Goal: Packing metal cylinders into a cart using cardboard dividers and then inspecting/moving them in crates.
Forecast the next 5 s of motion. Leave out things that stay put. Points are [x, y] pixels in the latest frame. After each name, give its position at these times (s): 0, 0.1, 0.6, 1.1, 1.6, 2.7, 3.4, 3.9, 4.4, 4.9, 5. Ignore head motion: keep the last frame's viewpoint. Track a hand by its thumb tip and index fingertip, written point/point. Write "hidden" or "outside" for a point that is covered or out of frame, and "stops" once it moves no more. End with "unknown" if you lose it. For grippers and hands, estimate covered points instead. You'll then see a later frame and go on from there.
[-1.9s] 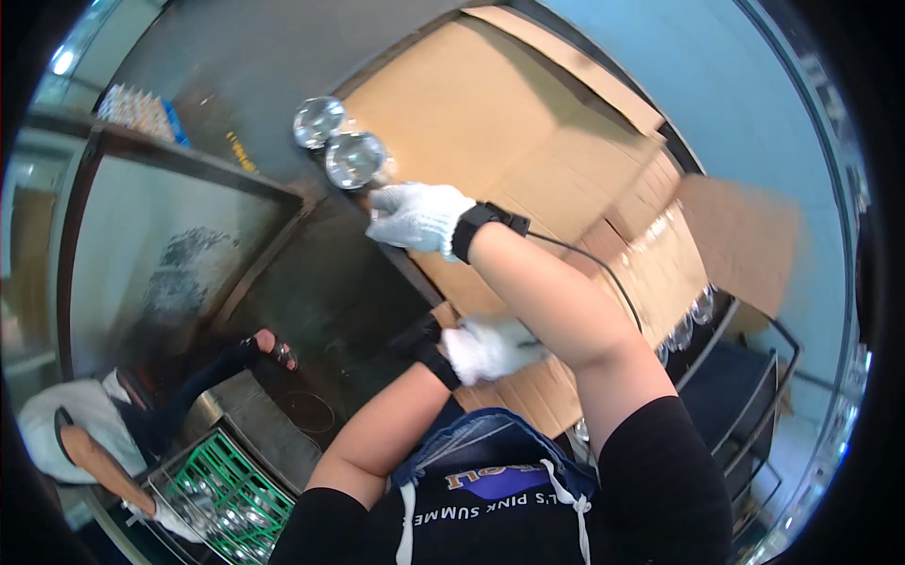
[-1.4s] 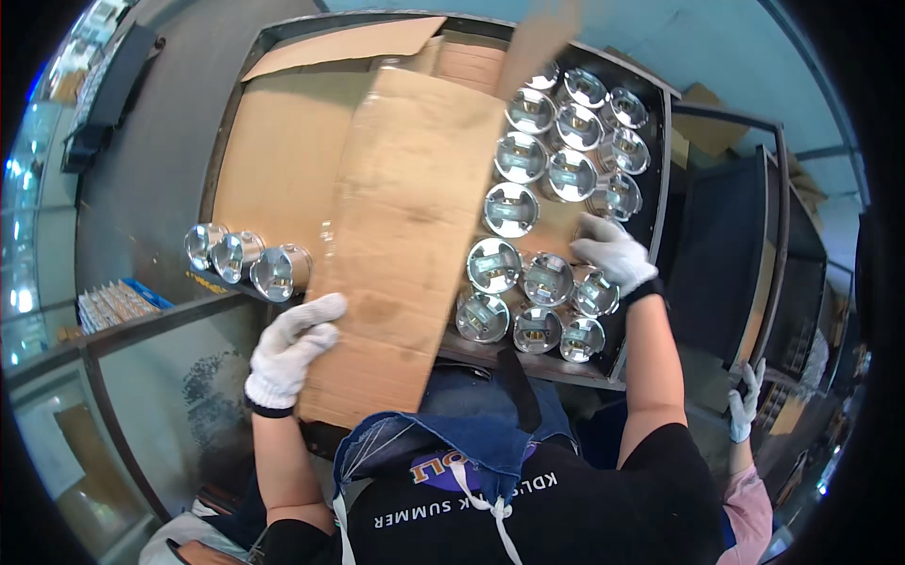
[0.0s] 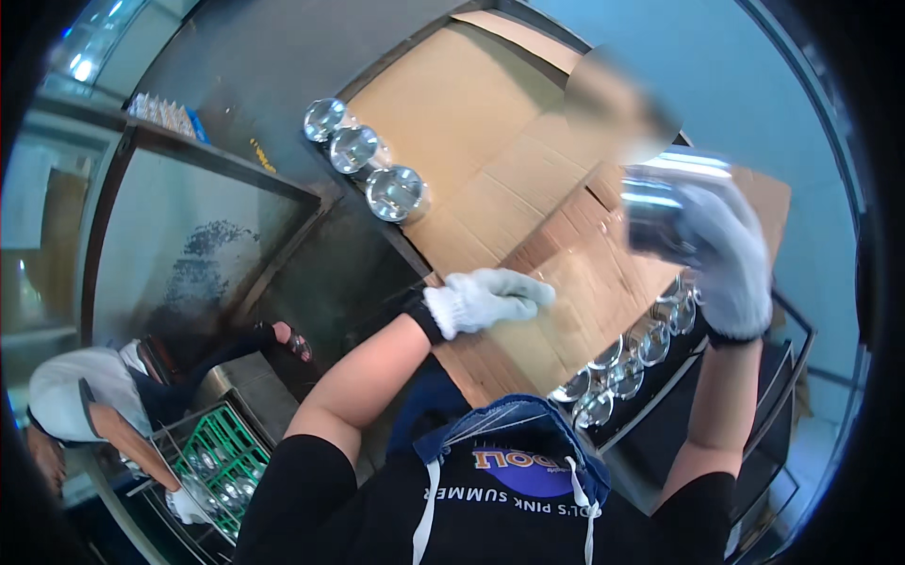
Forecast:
shiny metal piston: [672, 209] [561, 163] [446, 215] hidden hidden hidden hidden hidden hidden hidden hidden
cardboard sheet with flaps: [587, 290] [583, 293] [597, 275] [608, 277] [563, 243] [553, 228] [565, 201] [527, 175] [571, 220] [570, 208] [551, 191]
shiny metal piston: hidden hidden hidden hidden hidden [611, 289] [632, 299] stops
left hand: [530, 312]/[544, 296] [535, 319]/[550, 302] [546, 319]/[548, 314] [511, 326]/[517, 304] [466, 310]/[477, 266] [461, 325]/[473, 290] [477, 382]/[491, 347] [451, 427]/[457, 390] [483, 374]/[491, 336] [472, 371]/[495, 337] [457, 386]/[479, 349]
right hand: [696, 207]/[679, 188] [578, 152]/[568, 151] [434, 244]/[450, 237] [449, 242]/[447, 220] [629, 315]/[627, 320] [617, 299]/[618, 305] [534, 204]/[537, 200] unknown

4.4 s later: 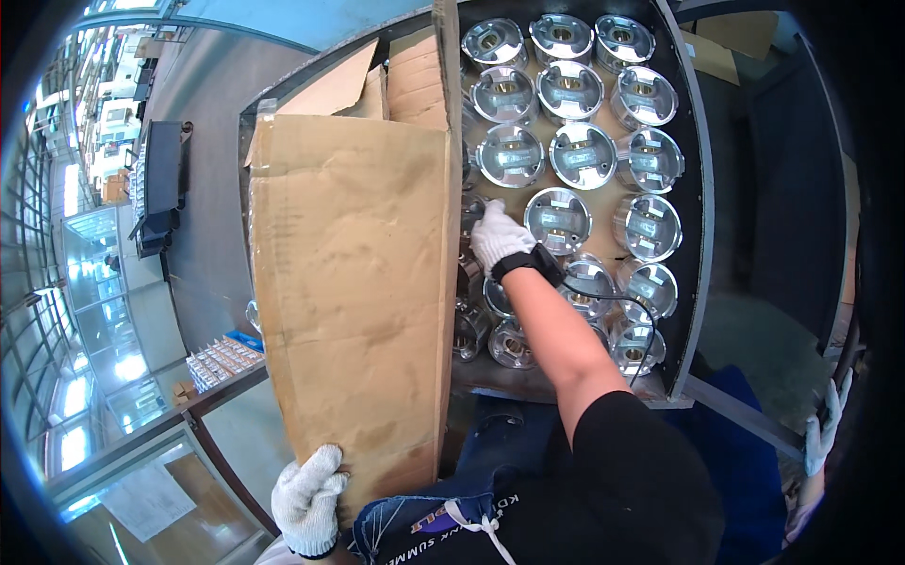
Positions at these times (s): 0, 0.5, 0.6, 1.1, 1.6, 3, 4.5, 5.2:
cardboard sheet with flaps: [356, 290] [338, 292] [313, 301] [333, 292] [344, 291] [366, 285] [413, 507] [488, 397]
shiny metal piston: [511, 155] [511, 155] [511, 155] [497, 146] [487, 164] [498, 170] hidden hidden
left hand: [341, 483]/[328, 458] [309, 495]/[302, 473] [305, 506]/[298, 484] [305, 490]/[302, 467] [315, 484]/[310, 458] [339, 479]/[331, 454] [416, 442]/[418, 399] [502, 429]/[490, 382]
right hand: [477, 235]/[488, 223] [447, 153]/[435, 151] [405, 174]/[402, 173] [495, 190]/[496, 177] [494, 178]/[508, 161] [500, 128]/[508, 121] [573, 459]/[598, 419] [639, 389]/[666, 353]

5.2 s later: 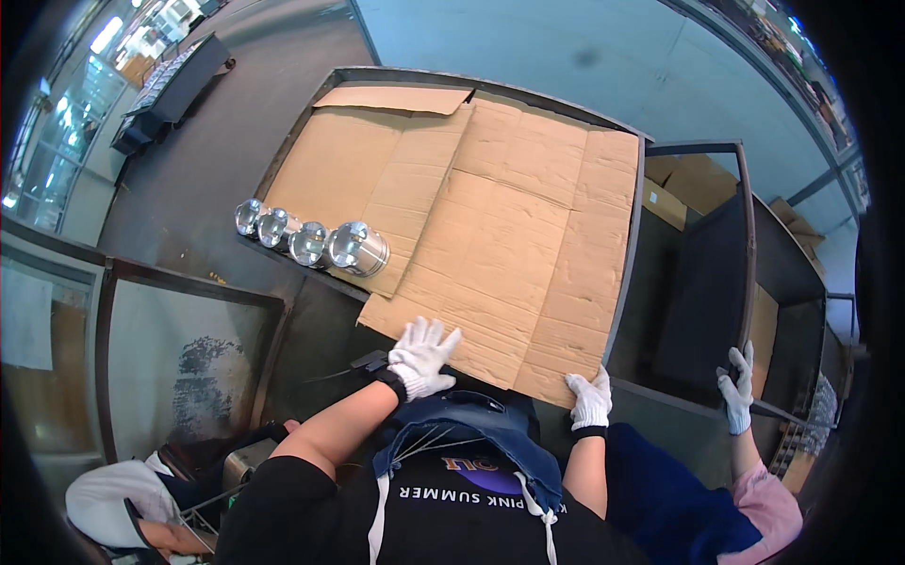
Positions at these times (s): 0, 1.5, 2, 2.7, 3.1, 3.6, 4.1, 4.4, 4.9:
cardboard sheet with flaps: [516, 247] [371, 85] stops
narrow cardboard strip: [393, 99] [395, 104] [589, 224] [443, 118] stops
large creased cardboard sheet: [361, 177] [361, 177] [385, 183] [332, 154] [327, 181] [316, 192] [326, 195] stops
shiny metal piston: hidden hidden hidden [355, 114] [355, 114] [363, 121] [376, 81] [502, 114] [453, 100]
left hand: [449, 379]/[454, 329] [301, 205]/[304, 201] [387, 126]/[389, 96] [311, 130]/[319, 116] [300, 165]/[309, 149] [304, 176]/[309, 164] [302, 182]/[309, 168] [302, 180]/[311, 162] [297, 186]/[307, 167]
right hand: [569, 378]/[591, 359] [476, 121]/[477, 125] [633, 318]/[634, 321] [465, 90]/[468, 97] [385, 108]/[394, 110] [375, 139]/[377, 138] [395, 104]/[408, 96] [519, 140]/[532, 132] [376, 120]/[395, 129]

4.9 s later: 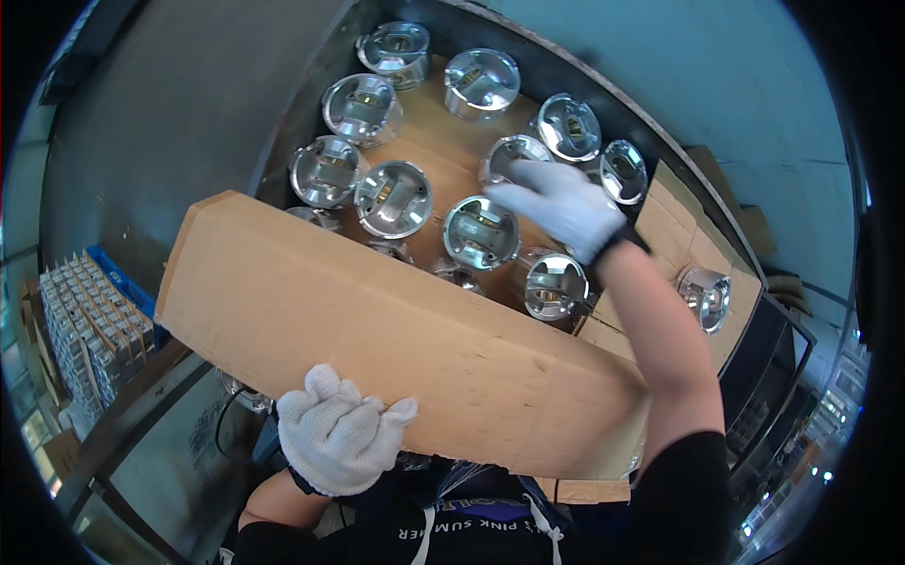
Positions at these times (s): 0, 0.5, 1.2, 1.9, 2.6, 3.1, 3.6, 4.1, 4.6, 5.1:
large creased cardboard sheet: [396, 346] [409, 352] [417, 351] [361, 329] [339, 329] [333, 326] [360, 331] [394, 353] [413, 370] [388, 368]
shiny metal piston: [515, 164] [532, 130] [693, 226] [698, 236] stops
shiny metal piston: [481, 232] [481, 232] [481, 232] [500, 207] [461, 192] [461, 192] [461, 192] [510, 205] stops
shiny metal piston: [393, 199] [393, 199] [393, 199] [393, 199] [442, 169] [460, 151] stops
shiny metal piston: [327, 172] [327, 172] [327, 172] [327, 172] [327, 172] [329, 170] [358, 184] stops
left hand: [376, 431]/[395, 410] [375, 419]/[373, 422] [377, 413]/[390, 411] [387, 415]/[398, 414] [403, 425]/[403, 428] [397, 425]/[404, 426] [405, 425]/[397, 428] [388, 421]/[375, 431] [371, 432]/[383, 434] [368, 447]/[380, 448]
right hand: [502, 190]/[519, 192] [493, 166]/[513, 170] [675, 214]/[698, 216] [533, 193]/[536, 184] [463, 148]/[479, 144] [382, 192]/[367, 186] [487, 214]/[498, 200] [500, 237]/[509, 224] [535, 315]/[550, 305] [465, 282]/[469, 277]

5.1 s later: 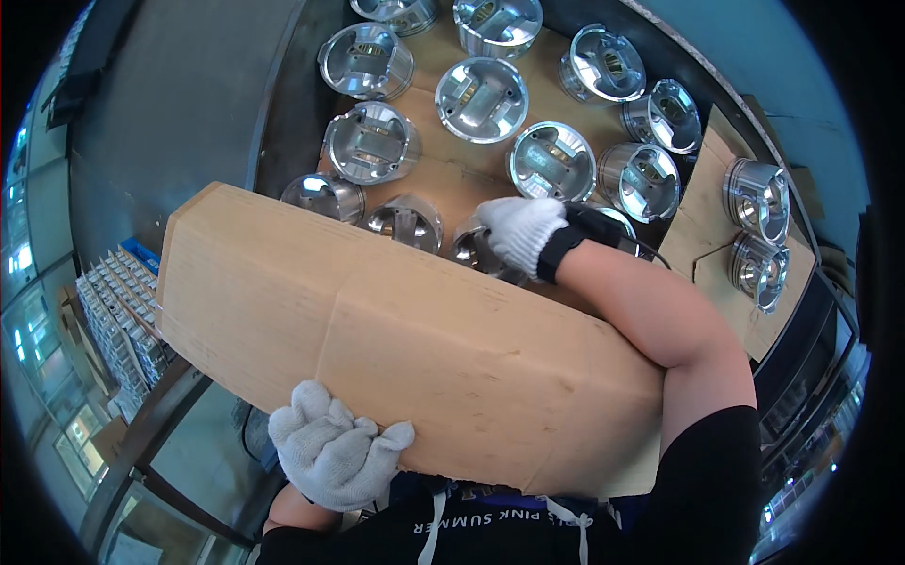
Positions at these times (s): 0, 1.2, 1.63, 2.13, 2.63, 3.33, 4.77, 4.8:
narrow cardboard strip: [717, 368] [717, 368] [717, 368] [707, 335] [701, 328] [675, 351] [538, 65] [542, 56]
large creased cardboard sheet: [403, 353] [506, 283] [509, 253] [494, 236] stops
left hand: [384, 436]/[393, 441] [487, 388]/[433, 315] [551, 312]/[557, 219] [543, 274]/[550, 180] [586, 320]/[573, 244] [655, 410]/[617, 351] [429, 58]/[436, 69] [423, 67]/[428, 76]

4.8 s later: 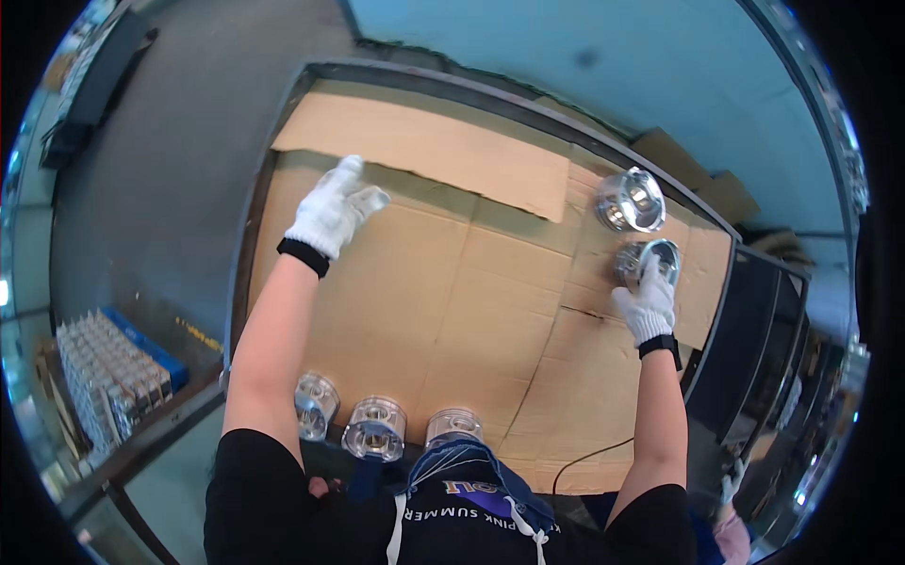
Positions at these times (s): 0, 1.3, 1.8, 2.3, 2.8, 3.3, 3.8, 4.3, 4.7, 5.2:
shiny metal piston: [646, 264] [233, 339] [276, 397] hidden hidden hidden hidden hidden hidden hidden
left hand: [352, 160]/[358, 167] [342, 461]/[331, 440] [461, 507]/[447, 492] outside outside unknown
right hand: [624, 293]/[650, 253] [265, 354]/[251, 339] [550, 480]/[544, 472] [556, 546]/[549, 540] outside/[538, 559] outside outside outside outside outside

